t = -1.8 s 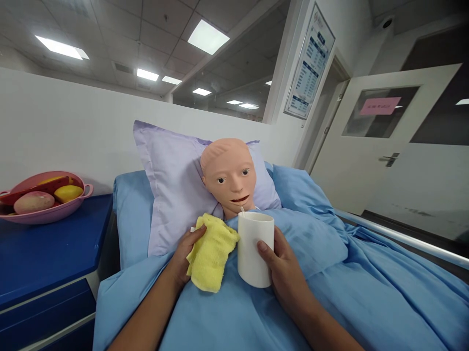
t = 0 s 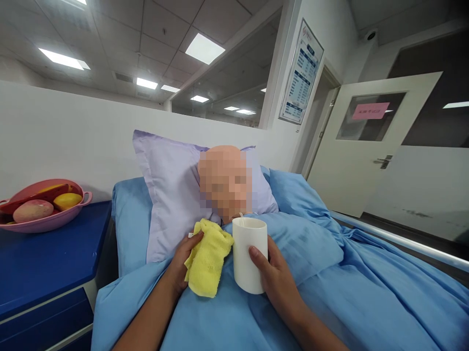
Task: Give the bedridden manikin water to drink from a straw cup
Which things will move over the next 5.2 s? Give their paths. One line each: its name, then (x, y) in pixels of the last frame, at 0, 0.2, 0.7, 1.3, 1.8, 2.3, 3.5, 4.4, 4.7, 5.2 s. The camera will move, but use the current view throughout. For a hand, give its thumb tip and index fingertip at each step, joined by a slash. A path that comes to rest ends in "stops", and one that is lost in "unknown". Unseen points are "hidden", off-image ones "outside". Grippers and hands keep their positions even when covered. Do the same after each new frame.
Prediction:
yellow cloth: (207, 257) (209, 256) (201, 207) (239, 198) (232, 217) (245, 210) (244, 216) (240, 199) (228, 219) (233, 207)
white cup with straw: (250, 254) (253, 252) (260, 254) (271, 253) (268, 252) (269, 252) (267, 252) stops
left hand: (205, 231)/(209, 234) (206, 230)/(210, 234) (192, 192)/(187, 191) (255, 214)/(267, 209) (248, 236)/(260, 236) (252, 223)/(259, 214) (248, 228)/(254, 225) (257, 218)/(257, 218) (243, 233)/(246, 233) (251, 224)/(254, 224)
right hand: (250, 241)/(246, 233) (254, 239)/(249, 232) (265, 241)/(257, 230) (272, 240)/(271, 228) (273, 238)/(270, 228) (276, 237)/(270, 225) (274, 237)/(265, 227) stops

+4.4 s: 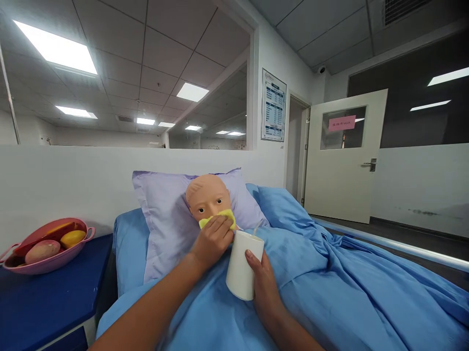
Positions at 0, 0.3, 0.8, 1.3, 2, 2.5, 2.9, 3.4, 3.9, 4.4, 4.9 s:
yellow cloth: (218, 219) (210, 238) (215, 227) (223, 214) (208, 244) (92, 281) outside outside (19, 308) (19, 306) (4, 314)
white cup with straw: (244, 264) (243, 265) (242, 265) (241, 266) (240, 269) (164, 270) (115, 271) (66, 272) stops
left hand: (233, 235)/(234, 234) (222, 249)/(226, 249) (230, 240)/(233, 241) (233, 228)/(238, 229) (212, 251)/(217, 256) (91, 266)/(93, 260) outside outside (2, 300)/(9, 286) (0, 304)/(19, 282) (31, 305)/(46, 287)
right hand: (246, 246)/(244, 242) (245, 248)/(243, 243) (244, 247)/(242, 242) (241, 249)/(240, 244) (239, 253)/(238, 246) unknown

